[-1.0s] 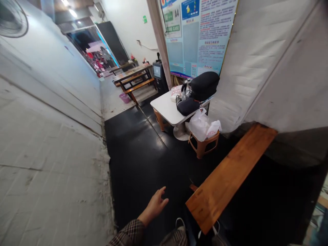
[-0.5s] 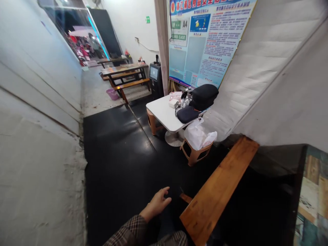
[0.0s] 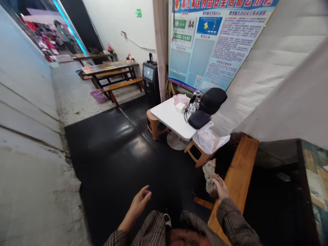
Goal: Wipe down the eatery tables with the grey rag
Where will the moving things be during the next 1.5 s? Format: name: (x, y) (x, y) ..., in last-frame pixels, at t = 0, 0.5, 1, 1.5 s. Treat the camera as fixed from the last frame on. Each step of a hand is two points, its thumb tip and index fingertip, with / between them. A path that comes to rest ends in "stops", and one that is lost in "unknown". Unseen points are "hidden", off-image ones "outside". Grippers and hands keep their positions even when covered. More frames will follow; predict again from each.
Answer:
grey rag: hidden (187, 130) (160, 112) (145, 108)
left hand: (153, 191)/(151, 186) (148, 149)/(146, 153) (148, 122)/(145, 128) (136, 110)/(136, 114)

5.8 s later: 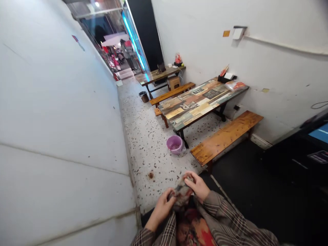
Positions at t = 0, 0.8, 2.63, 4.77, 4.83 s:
grey rag: (182, 193) (136, 134) hidden (120, 92) (115, 92)
left hand: (176, 197)/(178, 194) (129, 132)/(132, 134) (144, 100)/(145, 104) (117, 92)/(121, 94) (113, 91)/(118, 93)
right hand: (183, 179)/(183, 177) (141, 135)/(143, 131) unknown

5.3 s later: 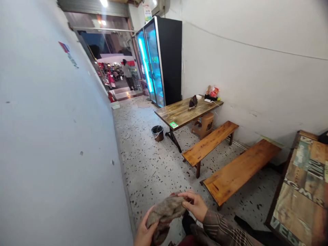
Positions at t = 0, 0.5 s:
grey rag: (166, 212) (155, 142)
left hand: (159, 216)/(156, 206) (152, 139)/(151, 138)
right hand: (182, 204)/(177, 197) (159, 153)/(159, 139)

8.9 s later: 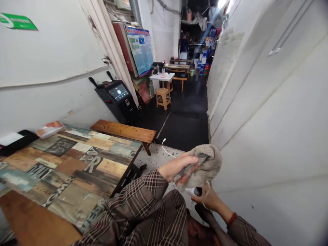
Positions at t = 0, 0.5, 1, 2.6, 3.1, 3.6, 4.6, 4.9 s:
grey rag: (204, 164) (176, 99) (160, 95) (159, 76) (160, 76) (161, 76) (168, 77) (170, 78)
white power bank with cable: (194, 191) (181, 119) (177, 92) (162, 66) (164, 75) (163, 74) hidden hidden
left hand: (196, 159)/(202, 157) (174, 98)/(178, 100) (159, 93)/(161, 95) (158, 75)/(159, 76) unknown
right hand: (196, 205)/(194, 192) (172, 123)/(172, 121) (177, 93)/(179, 92) (164, 67)/(163, 66) (167, 75)/(164, 75) (167, 74)/(165, 74) unknown

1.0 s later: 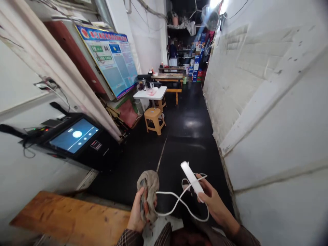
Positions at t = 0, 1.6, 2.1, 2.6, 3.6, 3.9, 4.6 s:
grey rag: (149, 192) (148, 99) (150, 97) (151, 96) (161, 104) (165, 108) (143, 137)
white power bank with cable: (192, 179) (152, 84) (155, 94) (154, 92) hidden hidden hidden
left hand: (146, 189)/(151, 189) (147, 98)/(149, 99) unknown
right hand: (197, 194)/(197, 176) (154, 86)/(153, 84) (159, 93)/(155, 93) (159, 92)/(156, 91) unknown

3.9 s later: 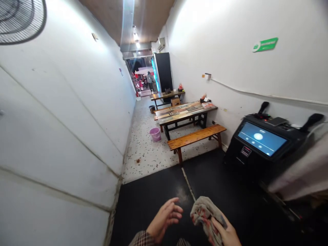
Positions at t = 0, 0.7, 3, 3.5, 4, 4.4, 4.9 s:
grey rag: (208, 216) (183, 141) hidden (157, 108) (165, 108) (158, 113) (143, 108)
left hand: (173, 203)/(178, 200) (154, 144)/(157, 146) (140, 107)/(141, 110) (143, 106)/(143, 109) (141, 105)/(141, 108) (137, 106)/(138, 108) (130, 105)/(130, 106)
right hand: (211, 215)/(208, 207) (184, 138)/(185, 140) unknown

